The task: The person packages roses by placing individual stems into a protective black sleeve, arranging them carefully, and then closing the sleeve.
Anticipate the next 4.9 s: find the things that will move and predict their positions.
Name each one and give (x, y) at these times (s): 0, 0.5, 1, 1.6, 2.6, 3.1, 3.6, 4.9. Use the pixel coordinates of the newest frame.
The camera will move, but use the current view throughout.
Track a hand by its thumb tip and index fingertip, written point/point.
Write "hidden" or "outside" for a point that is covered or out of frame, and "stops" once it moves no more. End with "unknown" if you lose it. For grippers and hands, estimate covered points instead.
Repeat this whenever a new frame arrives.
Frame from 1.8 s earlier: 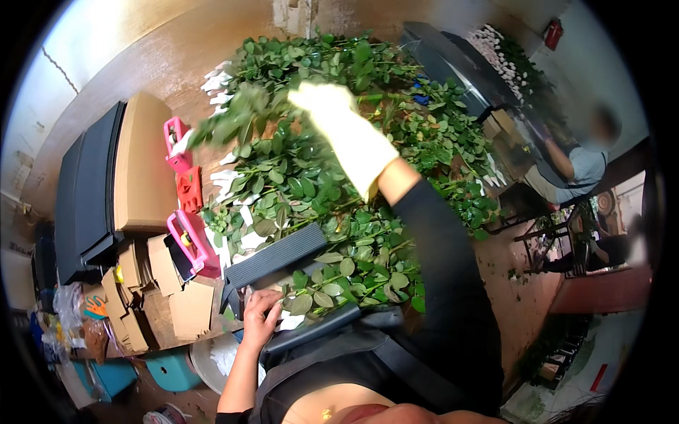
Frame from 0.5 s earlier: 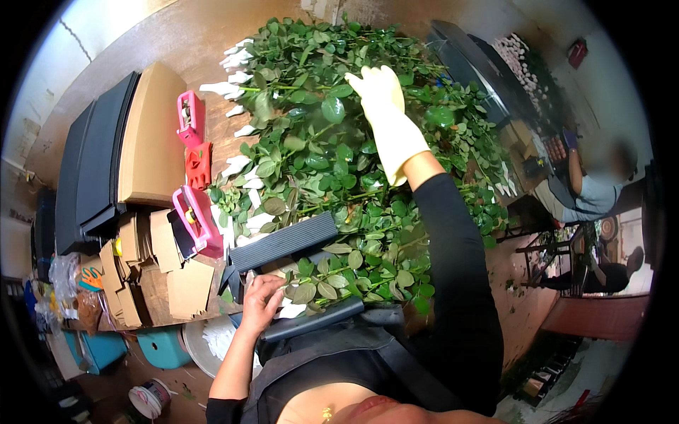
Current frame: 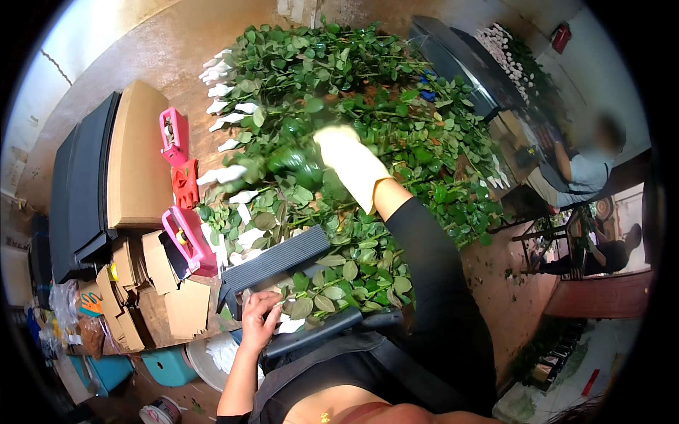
leafy rose stem: (302, 159) (299, 107) (301, 124) hidden hidden hidden hidden hidden
leafy rose stem: hidden hidden (317, 170) (346, 250) (346, 276) hidden hidden hidden
leafy rose stem: hidden hidden hidden hidden (329, 206) (338, 274) (342, 261) (337, 276)
left hand: (279, 309)/(279, 299) (282, 306)/(282, 295) (282, 307)/(283, 297) (286, 302)/(271, 279) (279, 304)/(277, 296) (285, 299)/(268, 278) (288, 299)/(273, 276) (282, 307)/(272, 287)
right hand: (329, 152)/(324, 149) (331, 89)/(319, 78) (336, 159)/(336, 161) (396, 231)/(378, 232) (347, 203)/(331, 200) (385, 251)/(361, 255) (381, 245)/(363, 246) (338, 147)/(337, 140)

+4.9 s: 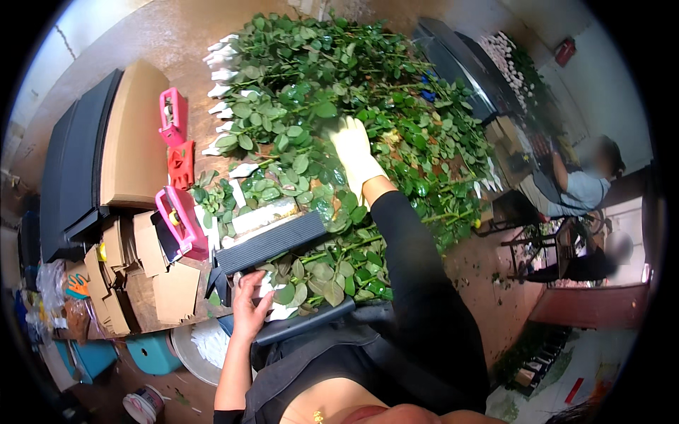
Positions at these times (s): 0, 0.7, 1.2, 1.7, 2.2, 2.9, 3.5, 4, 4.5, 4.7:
leafy rose stem: (318, 157) (350, 227) (347, 234) (338, 240) (342, 244) (338, 248) (339, 241) (344, 243) stops
bunch of white bud nets: hidden hidden (273, 286) (273, 286) (260, 281) (219, 281) (238, 275) (243, 279) (240, 286) (247, 285)
left hand: (272, 295)/(263, 274) (282, 284)/(260, 260) (283, 281)/(262, 257) (257, 267)/(261, 269) (240, 268)/(247, 271) (210, 284)/(211, 286) (233, 256)/(237, 262) (229, 265)/(234, 277) (236, 287)/(234, 294) (249, 282)/(251, 292)
right hand: (336, 138)/(334, 131) (390, 232)/(379, 221) (291, 261)/(290, 242) (289, 268)/(293, 260) (288, 276)/(286, 268) (291, 277)/(289, 268) (286, 274)/(282, 264) (292, 282)/(276, 258) (295, 291)/(284, 263) (294, 288)/(281, 268)

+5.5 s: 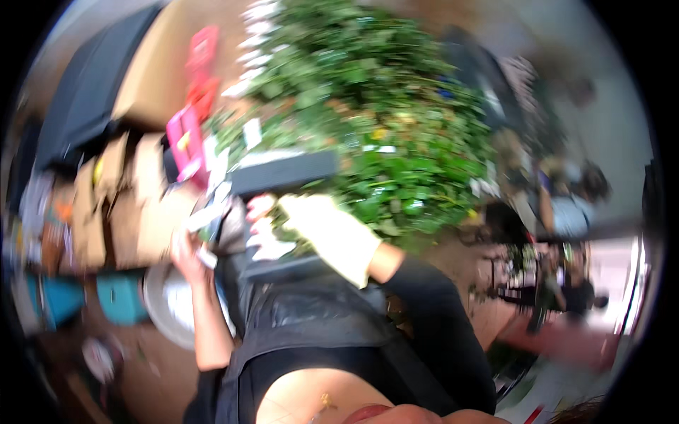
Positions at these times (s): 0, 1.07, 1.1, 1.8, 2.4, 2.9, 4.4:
bunch of white bud nets: (202, 238) (257, 266) (257, 264) (180, 303) hidden hidden hidden
left hand: (183, 227)/(191, 225) (270, 255)/(261, 250) (272, 256)/(264, 252) (192, 298)/(185, 298) (286, 255)/(257, 213) (278, 240)/(259, 215) (275, 221)/(262, 213)
right hand: (294, 219)/(292, 212) (295, 246)/(300, 235) (294, 248)/(298, 237) (307, 246)/(311, 246) (296, 248)/(298, 242) (287, 243)/(292, 238) (286, 221)/(290, 216)

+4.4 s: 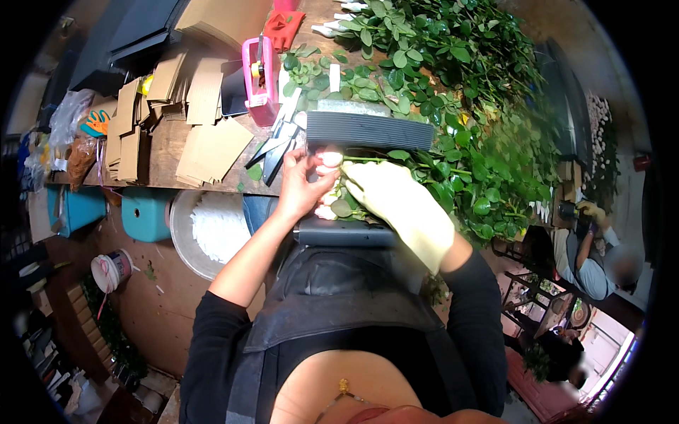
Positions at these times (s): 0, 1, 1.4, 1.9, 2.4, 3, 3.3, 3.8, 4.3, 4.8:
black corrugated sleeve: (359, 182) (359, 182) (366, 201) (361, 184) (368, 169) (373, 166) (374, 179) (370, 181) (362, 174) (362, 174)
small brown cardboard piece: hidden hidden hidden (214, 152) (214, 152) (227, 163) (341, 182) (339, 187) (342, 184) (345, 172)
leafy rose stem: hidden hidden hidden hidden hidden hidden hidden hidden (418, 48) (448, 55)
left hand: (334, 176)/(322, 163) (331, 163)/(318, 153) (325, 158)/(324, 148) (354, 204)/(360, 163) (352, 181)/(371, 156) (360, 182)/(375, 156) (355, 201)/(367, 177) (319, 195)/(329, 178) (323, 208)/(330, 197) (323, 206)/(330, 195)
right hand: (352, 182)/(356, 177) (408, 265)/(413, 256) (445, 256)/(415, 210) (368, 197)/(375, 181) (252, 189)/(247, 175) (242, 156)/(233, 147) (356, 176)/(363, 180) (352, 175)/(362, 192) (414, 36)/(420, 16) (467, 69)/(456, 47)

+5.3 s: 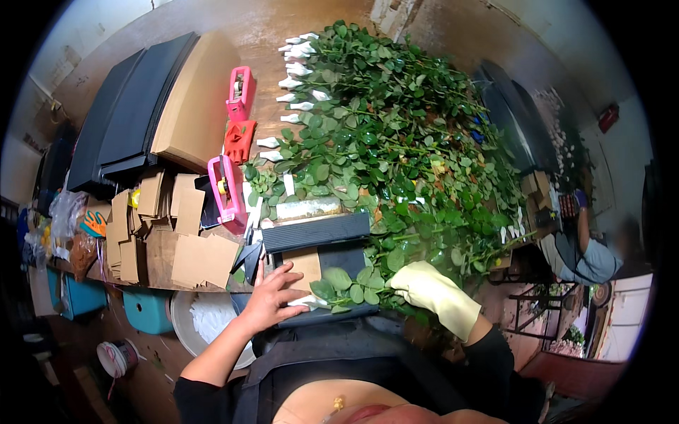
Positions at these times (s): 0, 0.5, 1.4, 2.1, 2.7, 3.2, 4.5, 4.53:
leafy rose stem: (382, 288) (361, 293) hidden hidden hidden hidden hidden hidden
leafy rose stem: hidden (368, 104) (375, 280) (371, 283) (368, 285) (368, 285) hidden hidden
leafy rose stem: hidden hidden hidden (349, 87) (338, 160) (307, 119) (371, 271) (371, 271)
left hand: (300, 311)/(308, 288) (295, 317)/(304, 306) (291, 311)/(299, 285) (289, 320)/(299, 305) (290, 321)/(299, 299) (299, 297)/(301, 286) (302, 295)/(298, 277) (303, 293)/(299, 277)
right hand: (399, 293)/(397, 290) (375, 109)/(375, 104) (395, 288)/(392, 281) (368, 86)/(360, 70) (365, 152)/(367, 145) (338, 123)/(336, 127) (387, 148)/(383, 138) (381, 140)/(378, 132)

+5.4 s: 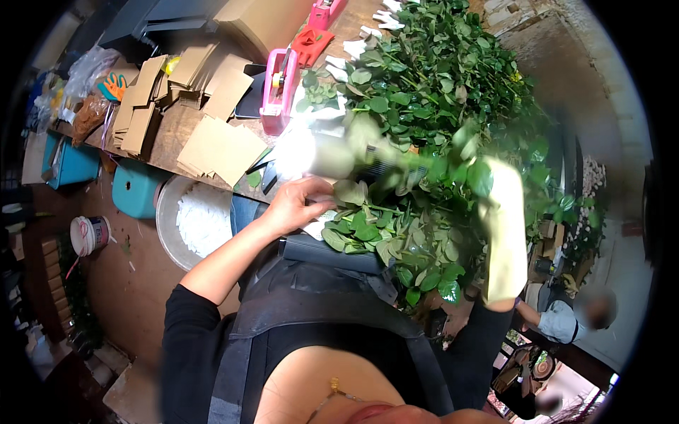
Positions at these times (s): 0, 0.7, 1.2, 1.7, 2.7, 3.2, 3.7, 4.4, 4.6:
leafy rose stem: (430, 166) (391, 220) (391, 220) (391, 220) hidden hidden hidden hidden hidden
leafy rose stem: hidden hidden (431, 87) (478, 120) (413, 195) (415, 198) (411, 199) stops
white bud net: hidden hidden hidden (370, 66) (348, 175) (348, 179) (343, 172) (338, 178) (328, 181)
left hand: (327, 207)/(331, 191) (327, 208)/(328, 178) (330, 213)/(336, 189) (331, 208)/(334, 183) (343, 196)/(334, 169) (328, 182)/(327, 186) (333, 174)/(321, 166) (328, 172)/(327, 170) (313, 176)/(311, 180)
right hand: (484, 176)/(472, 168) (432, 235)/(431, 210) (438, 105)/(441, 102) (506, 146)/(499, 124) (369, 191)/(383, 190) (374, 194)/(380, 184) (375, 194)/(380, 185) (365, 194)/(379, 185) (367, 194)/(378, 184)

